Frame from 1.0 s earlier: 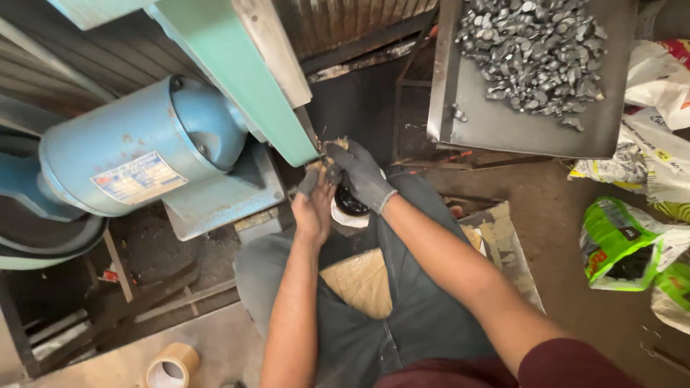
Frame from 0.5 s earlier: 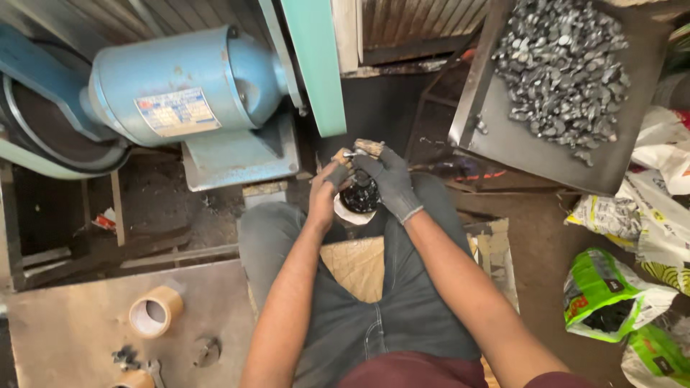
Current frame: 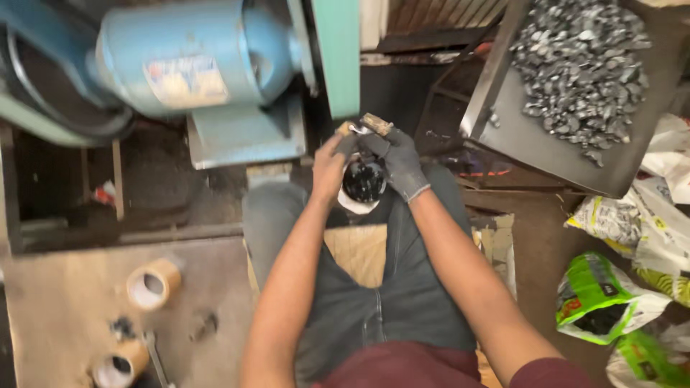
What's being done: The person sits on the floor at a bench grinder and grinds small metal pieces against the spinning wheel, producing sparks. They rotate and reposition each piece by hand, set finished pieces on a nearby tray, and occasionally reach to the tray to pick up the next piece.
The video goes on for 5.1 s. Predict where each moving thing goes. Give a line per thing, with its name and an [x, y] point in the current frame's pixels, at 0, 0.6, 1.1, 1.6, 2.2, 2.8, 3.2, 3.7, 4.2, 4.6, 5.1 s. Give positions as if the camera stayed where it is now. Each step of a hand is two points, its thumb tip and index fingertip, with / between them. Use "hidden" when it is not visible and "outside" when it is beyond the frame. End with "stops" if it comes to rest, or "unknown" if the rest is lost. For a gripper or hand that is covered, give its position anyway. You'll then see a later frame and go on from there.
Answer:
small shiny metal piece: [494, 119] [494, 119] [494, 119] [494, 119] [493, 116] [436, 121] [398, 125] [348, 130] [351, 149] [357, 120] [350, 143]
left hand: [342, 153]/[343, 134] [331, 152]/[329, 139] [337, 145]/[336, 135] [337, 141]/[350, 130] [364, 180]/[364, 161] [346, 163]/[334, 146] [326, 159]/[324, 138] [337, 147]/[342, 137] [336, 155]/[335, 149] [333, 140]/[348, 129] [330, 156]/[333, 140]
right hand: [368, 137]/[364, 126] [350, 142]/[351, 135] [355, 140]/[357, 129] [363, 110]/[359, 112] [489, 118]/[500, 114] [356, 173]/[356, 164] [346, 162]/[347, 154] [346, 137]/[345, 136] [364, 143]/[361, 138] [368, 115]/[362, 112] [353, 154]/[356, 149]

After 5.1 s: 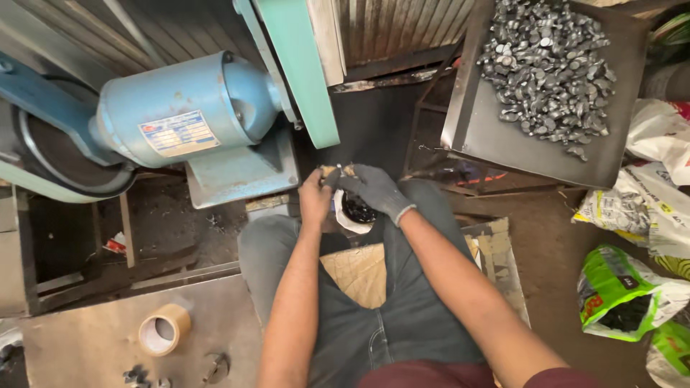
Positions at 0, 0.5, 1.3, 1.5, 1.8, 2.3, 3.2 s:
small shiny metal piece: [340, 169] [339, 155] [337, 149] hidden hidden hidden hidden
left hand: [323, 183]/[324, 168] [326, 174]/[324, 163] [314, 172]/[328, 160] [323, 191]/[327, 179] [361, 214]/[362, 197] [368, 223]/[370, 203] [387, 220]/[386, 202]
right hand: [344, 179]/[347, 174] [341, 166]/[344, 163] [345, 145]/[344, 141] [396, 147]/[397, 137] [568, 154]/[586, 147] [486, 143]/[493, 128] [485, 125]/[488, 108]

